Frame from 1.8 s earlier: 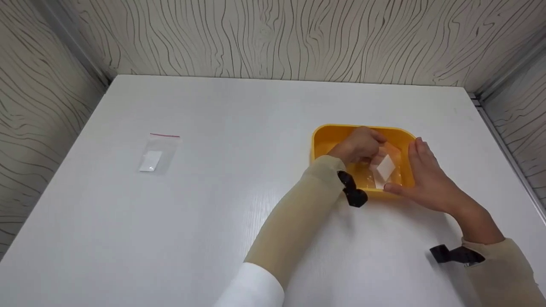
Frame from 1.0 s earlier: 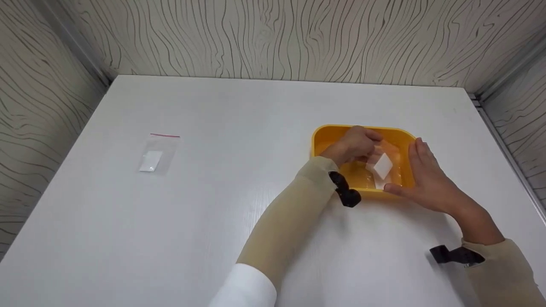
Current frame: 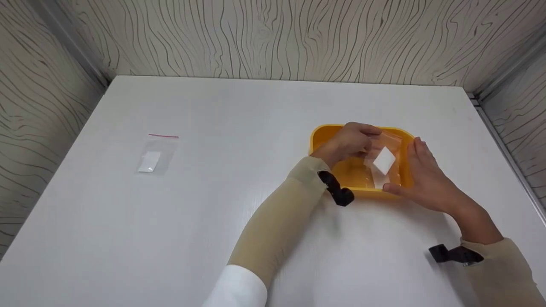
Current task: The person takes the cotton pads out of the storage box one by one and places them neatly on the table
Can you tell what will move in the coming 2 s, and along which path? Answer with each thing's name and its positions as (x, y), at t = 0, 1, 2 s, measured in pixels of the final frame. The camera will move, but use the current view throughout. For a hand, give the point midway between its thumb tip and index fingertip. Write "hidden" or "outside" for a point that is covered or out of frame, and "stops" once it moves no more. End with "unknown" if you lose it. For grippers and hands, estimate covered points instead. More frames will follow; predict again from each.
clear zip bag with white cotton pad: (384, 156) (384, 151) (377, 147)
left hand: (384, 148) (383, 143) (377, 138)

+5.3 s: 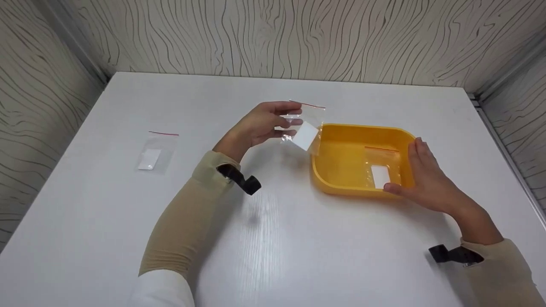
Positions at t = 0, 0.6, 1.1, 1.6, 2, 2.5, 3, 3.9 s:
clear zip bag with white cotton pad: (304, 130) (287, 127) (280, 129) (268, 131) (256, 135) (244, 138) (231, 138) (212, 145)
left hand: (304, 123) (287, 122) (279, 124) (268, 128) (255, 132) (244, 134) (231, 135) (212, 141)

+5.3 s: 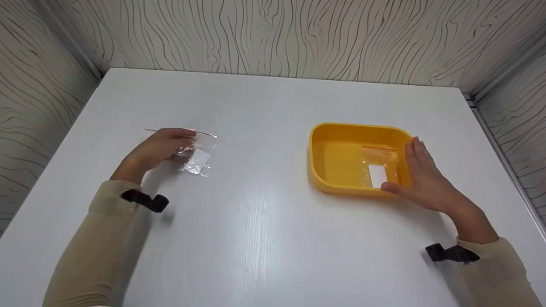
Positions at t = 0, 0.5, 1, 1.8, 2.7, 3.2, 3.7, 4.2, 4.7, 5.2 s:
left hand: (201, 146) (196, 143) (192, 141) (190, 128) (207, 124) (223, 121) (234, 119) (245, 115) (260, 114) (276, 114)

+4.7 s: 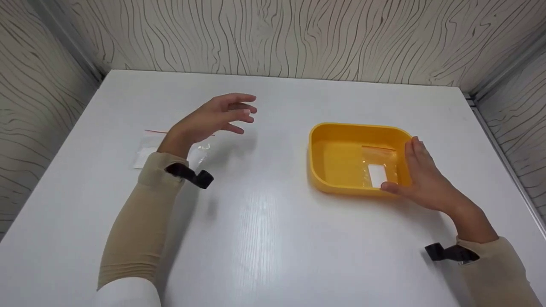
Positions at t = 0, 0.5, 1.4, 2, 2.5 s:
left hand: (259, 114) (275, 113) (307, 114) (329, 115) (340, 120)

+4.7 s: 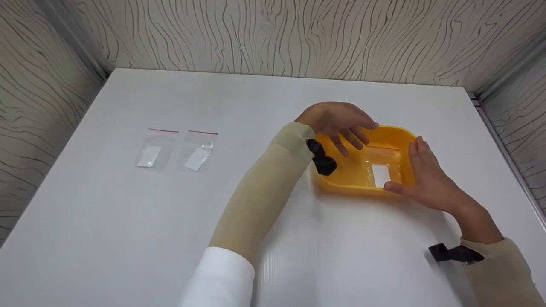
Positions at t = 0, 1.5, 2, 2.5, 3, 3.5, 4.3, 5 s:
left hand: (381, 136) (387, 150) (399, 155) (403, 151) stops

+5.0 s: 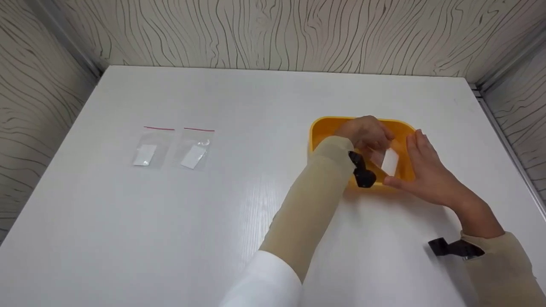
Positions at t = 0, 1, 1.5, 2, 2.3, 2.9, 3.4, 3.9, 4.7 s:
clear zip bag with white cotton pad: (386, 159) (387, 156) (388, 156) (387, 155) (388, 154) (387, 154) (385, 152) (383, 149) (380, 145)
left hand: (397, 151) (397, 148) (397, 149) (398, 148) (399, 147) (399, 147) (395, 144) (393, 141) (387, 136)

